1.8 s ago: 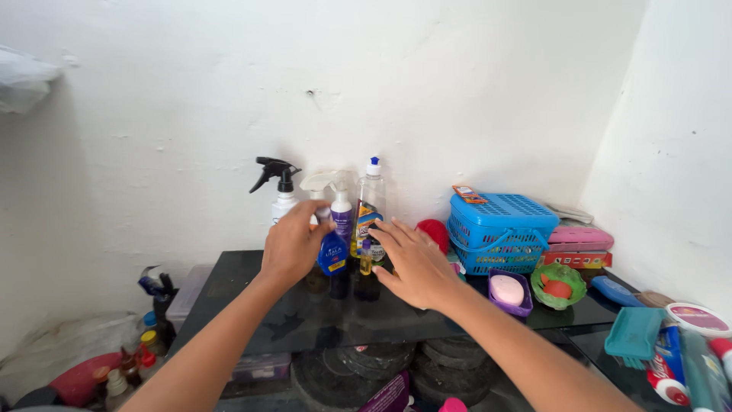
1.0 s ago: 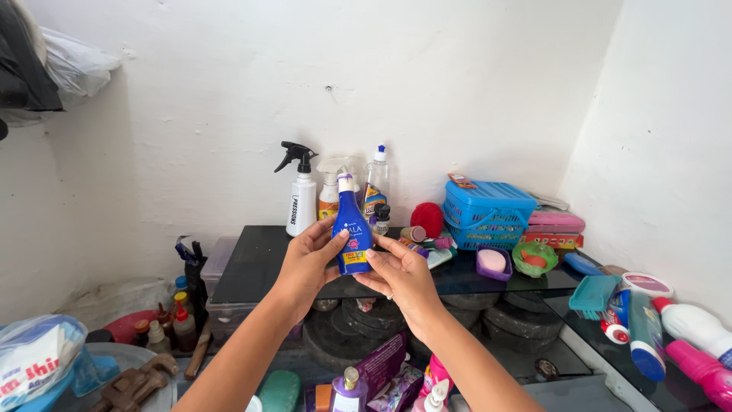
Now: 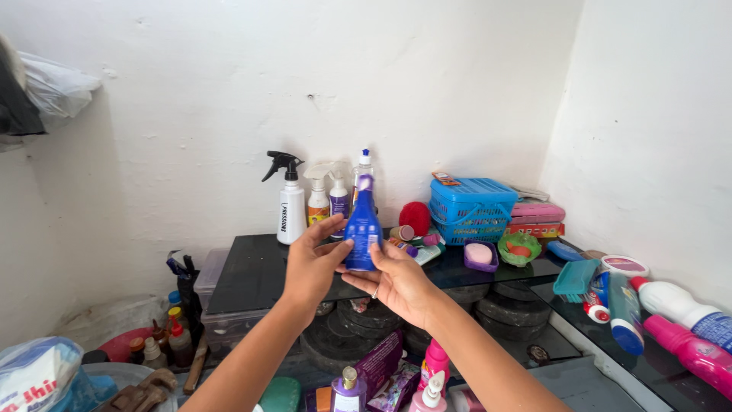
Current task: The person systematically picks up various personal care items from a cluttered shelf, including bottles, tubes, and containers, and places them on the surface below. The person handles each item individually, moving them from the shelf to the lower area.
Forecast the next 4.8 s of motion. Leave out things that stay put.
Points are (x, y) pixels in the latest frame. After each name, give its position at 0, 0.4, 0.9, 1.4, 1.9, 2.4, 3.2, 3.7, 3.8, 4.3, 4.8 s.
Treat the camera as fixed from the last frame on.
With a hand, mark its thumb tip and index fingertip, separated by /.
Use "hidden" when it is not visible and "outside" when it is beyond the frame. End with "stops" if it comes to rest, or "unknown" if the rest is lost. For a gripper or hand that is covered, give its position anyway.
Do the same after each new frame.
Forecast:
blue Ujala bottle: (364, 229) (357, 228) (332, 233) (383, 266) (400, 356) (378, 392) (376, 385) (375, 394) stops
white spray bottle with black trigger: (291, 204) (291, 204) (291, 204) (291, 204) (291, 204) (291, 204) (291, 204) (291, 204) (291, 204) (291, 204) (293, 223)
left hand: (349, 242)/(341, 216) (344, 238)/(343, 217) (320, 229)/(328, 220) (374, 268)/(377, 248) (358, 356)/(363, 340) (335, 385)/(361, 348) (354, 378)/(362, 350) (300, 323)/(326, 306) (291, 311)/(315, 295) (285, 245)/(300, 232) (294, 198)/(299, 162)
right hand: (373, 242)/(356, 241) (359, 252)/(360, 229) (372, 253)/(360, 239) (380, 246)/(383, 236) (393, 344)/(396, 326) (374, 370)/(372, 362) (381, 372)/(374, 362) (394, 324)/(385, 313) (399, 312)/(389, 302) (419, 269)/(404, 243) (410, 235)/(397, 206)

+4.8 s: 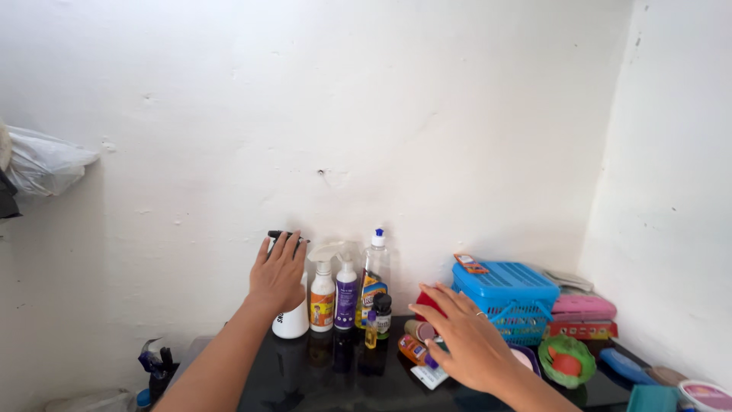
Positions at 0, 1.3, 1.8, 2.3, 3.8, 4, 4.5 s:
white spray bottle with black trigger: (291, 309) (296, 362) (350, 375) (358, 369) outside outside outside
left hand: (291, 282)/(301, 240) (303, 297)/(314, 279) (290, 234)/(291, 213) (353, 331)/(364, 339) outside outside outside
right hand: (427, 341)/(411, 302) (327, 366)/(342, 305) (332, 388)/(342, 367) (343, 371)/(375, 357) outside outside outside

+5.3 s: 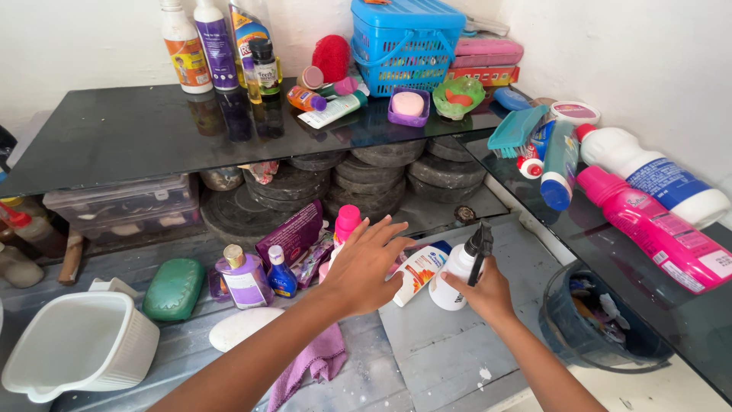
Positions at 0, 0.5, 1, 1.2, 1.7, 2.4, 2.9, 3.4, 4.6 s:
white spray bottle with black trigger: (459, 272) (467, 267) (480, 261) stops
white spray bottle with orange label: (185, 48) (185, 48) (185, 48) (185, 48) (185, 48) (185, 48) (190, 59) (172, 61) (2, 185)
left hand: (398, 278)/(410, 242) (374, 266)/(389, 234) (295, 216)/(316, 189) (254, 185)/(274, 156) (183, 143)/(195, 110) (191, 73)/(175, 33) (204, 58)/(173, 39) (202, 79)/(181, 52) (52, 187)/(23, 101)
right hand: (444, 279)/(474, 260) (436, 289)/(445, 280) (363, 198)/(365, 186) (336, 166)/(335, 148) (339, 132)/(331, 101) (303, 88)/(292, 62) (291, 100)/(282, 77) (274, 100)/(263, 77) (187, 173)/(169, 143)

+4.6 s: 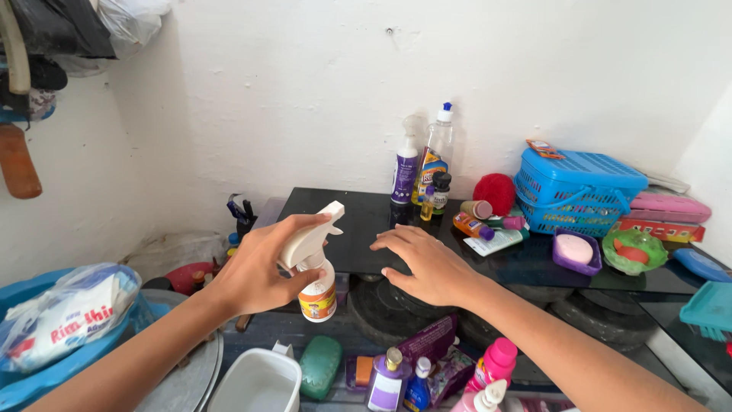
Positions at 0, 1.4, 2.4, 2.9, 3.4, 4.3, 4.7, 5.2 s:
white spray bottle with orange label: (316, 278) (330, 321) (289, 327) (274, 330) (271, 336) (281, 342) stops
left hand: (318, 275)/(326, 217) (269, 360)/(283, 348) (259, 351)/(272, 334) (260, 341)/(262, 307) (253, 337)/(254, 309) (248, 336)/(263, 299) (296, 284)/(322, 262) (392, 231)/(407, 207)
right hand: (386, 275)/(378, 248) (348, 295)/(353, 272) (297, 308)/(300, 287) (281, 312)/(283, 294) (281, 321)/(286, 291) (340, 325)/(333, 310) (416, 294)/(406, 277) (486, 252)/(476, 222)

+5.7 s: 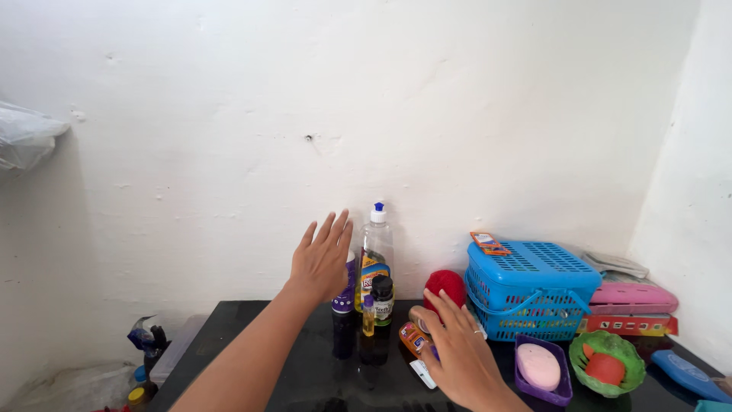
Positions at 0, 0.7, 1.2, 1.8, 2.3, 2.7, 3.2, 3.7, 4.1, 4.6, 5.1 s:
purple spray bottle: (344, 286) (330, 298) outside outside outside outside outside outside outside stops
left hand: (336, 266)/(347, 223) (321, 269)/(336, 254) (236, 350)/(259, 309) outside/(171, 397) outside outside outside outside outside outside outside
right hand: (424, 348)/(415, 309) (419, 343)/(409, 304) (227, 409)/(265, 332) outside outside outside outside outside outside outside outside

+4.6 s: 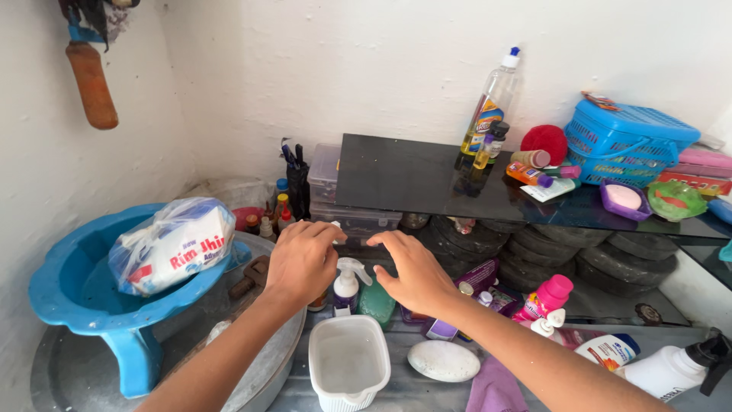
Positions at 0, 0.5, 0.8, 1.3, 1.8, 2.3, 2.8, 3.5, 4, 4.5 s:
white spray bottle with orange label: (319, 298) (310, 267) stops
small yellow vial with purple cap: (483, 153) (483, 153) (483, 153) (483, 153) (482, 152) (501, 186) (475, 200) (459, 245) (435, 281) hidden
left hand: (328, 249)/(339, 240) (382, 225)/(396, 215) (434, 202)/(447, 191) (496, 173)/(504, 149) (486, 177)/(484, 147) (487, 191)/(495, 172) (473, 202)/(470, 194) (452, 233)/(455, 233) (432, 279)/(431, 264) (414, 319)/(415, 317)
right hand: (376, 271)/(372, 243) (443, 256)/(430, 235) (521, 232)/(512, 210) (600, 219)/(602, 179) (597, 208)/(607, 171) (574, 204)/(580, 168) (553, 222)/(555, 192) (466, 264)/(464, 239) (446, 292)/(445, 270) (516, 318)/(509, 306)

